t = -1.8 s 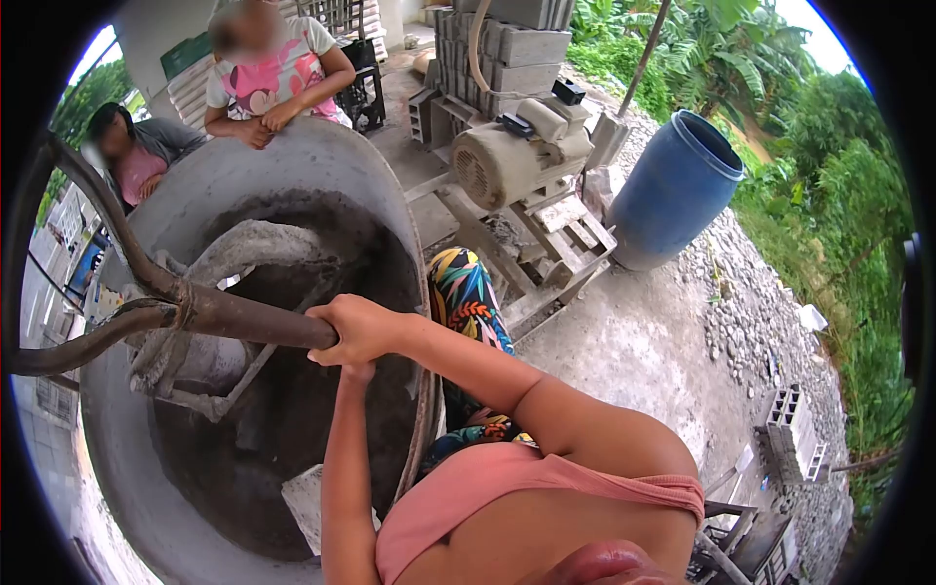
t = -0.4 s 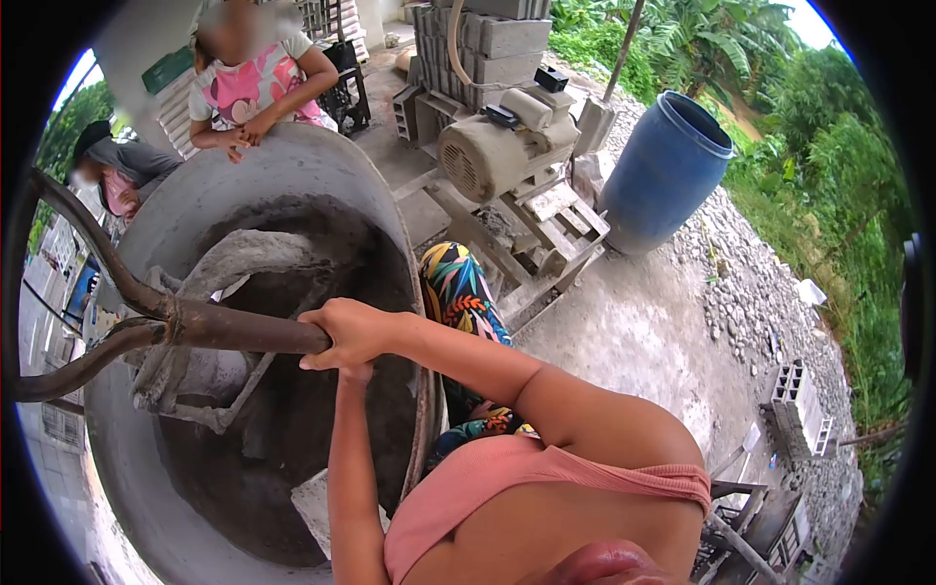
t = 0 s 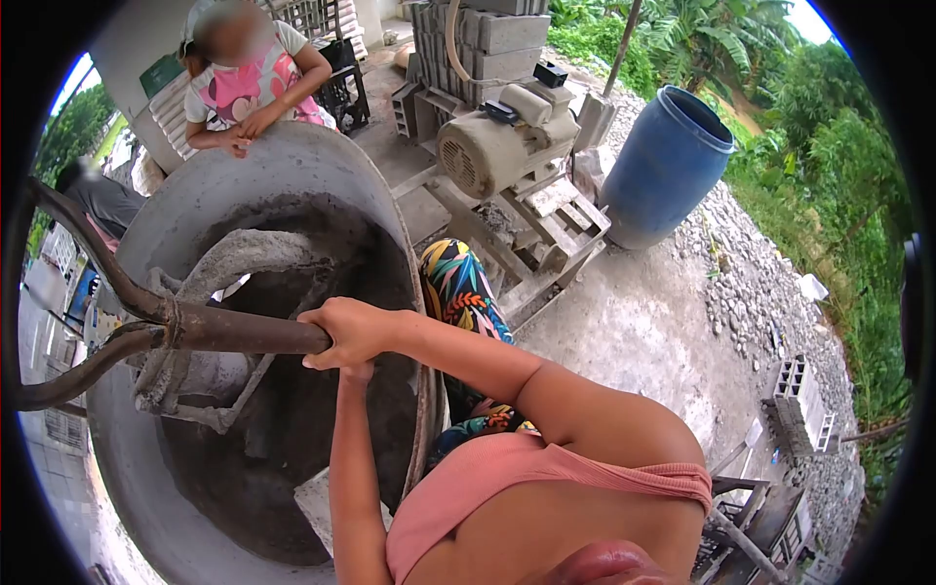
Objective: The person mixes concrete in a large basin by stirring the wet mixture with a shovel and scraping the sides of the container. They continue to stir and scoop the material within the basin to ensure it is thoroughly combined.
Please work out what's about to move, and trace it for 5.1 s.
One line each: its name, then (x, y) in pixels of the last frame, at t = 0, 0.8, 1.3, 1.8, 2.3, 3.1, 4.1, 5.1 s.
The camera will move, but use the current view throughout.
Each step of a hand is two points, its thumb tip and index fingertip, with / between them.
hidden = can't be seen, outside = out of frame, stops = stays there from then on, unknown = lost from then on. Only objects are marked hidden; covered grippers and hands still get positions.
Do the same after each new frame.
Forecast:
right hand: (314, 365)/(315, 344) (313, 364)/(315, 343) (310, 367)/(309, 343) (418, 250)/(378, 214) (636, 98)/(618, 90) (366, 283)/(376, 271) (348, 268)/(354, 264) (347, 268)/(356, 262)

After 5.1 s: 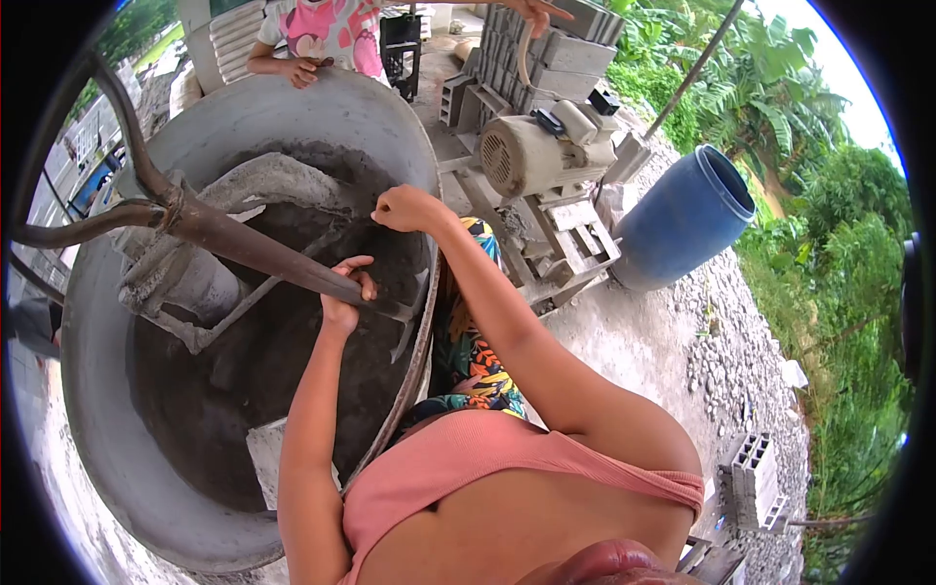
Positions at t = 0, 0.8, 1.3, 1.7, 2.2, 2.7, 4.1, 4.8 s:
metal shovel with D-handle: (310, 275) (302, 268) (290, 271) (294, 269) (300, 255) (279, 243) (361, 248) (345, 291)
left hand: (340, 268)/(369, 263) (335, 269)/(363, 265) (320, 272)/(346, 268) (325, 272)/(351, 270) (331, 271)/(353, 271) (318, 275)/(345, 274) (360, 247)/(360, 245) (338, 273)/(341, 276)
right hand: (375, 217)/(383, 215) (374, 215)/(383, 214) (375, 213)/(384, 212) (374, 214)/(385, 214) (374, 211)/(384, 211) (375, 210)/(385, 210) (317, 223)/(322, 214) (563, 309)/(482, 270)

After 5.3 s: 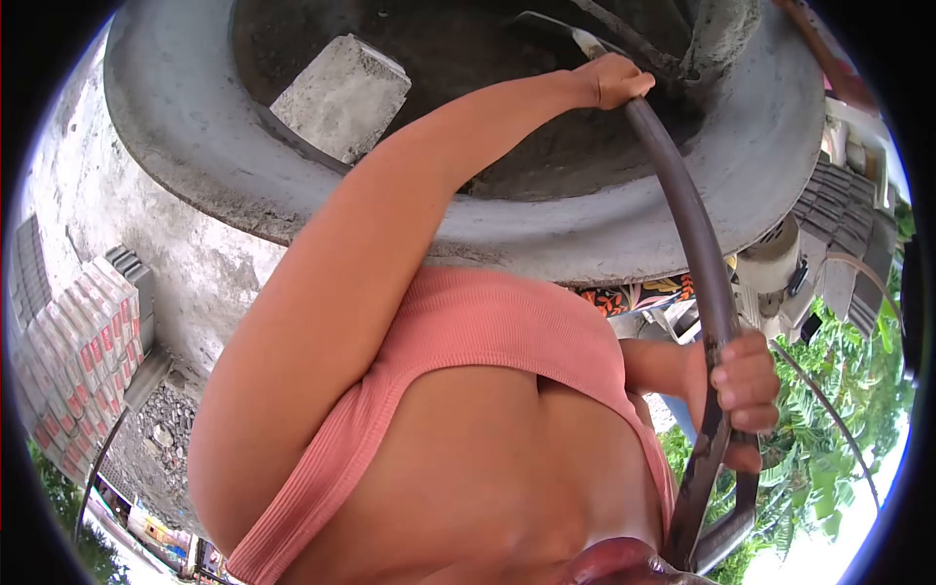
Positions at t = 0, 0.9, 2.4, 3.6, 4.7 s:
metal shovel with D-handle: (670, 168) (738, 109) (699, 182) (696, 115) (695, 53)
left hand: (648, 88)/(632, 95) (688, 60)/(692, 88) (670, 152)/(653, 168) (561, 55)/(524, 107) (597, 42)/(576, 90)

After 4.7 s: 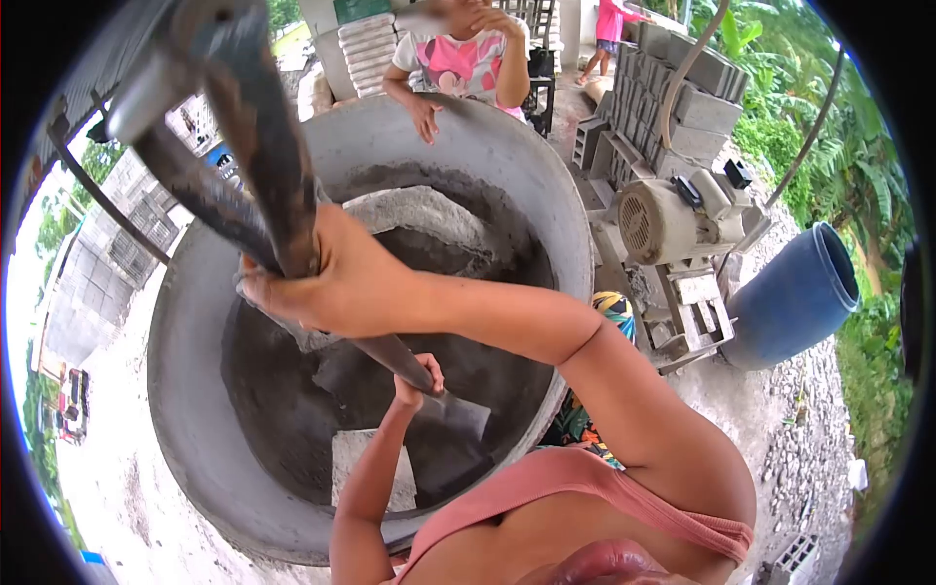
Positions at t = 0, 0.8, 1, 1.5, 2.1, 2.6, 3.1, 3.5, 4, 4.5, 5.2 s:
metal shovel with D-handle: (388, 351) (397, 365) (398, 367) (398, 365) (398, 363) (399, 369) (399, 364) stops
left hand: (407, 350)/(433, 377) (419, 360)/(432, 376) (422, 360)/(432, 377) stops
right hand: (259, 297)/(276, 275) (262, 303)/(279, 275) (262, 301)/(277, 271) (262, 295)/(278, 268) (266, 296)/(271, 256) (265, 294)/(274, 258) (265, 294)/(277, 260) (266, 292)/(281, 260) (265, 290)/(279, 256) (266, 291)/(277, 253) (266, 291)/(287, 265)

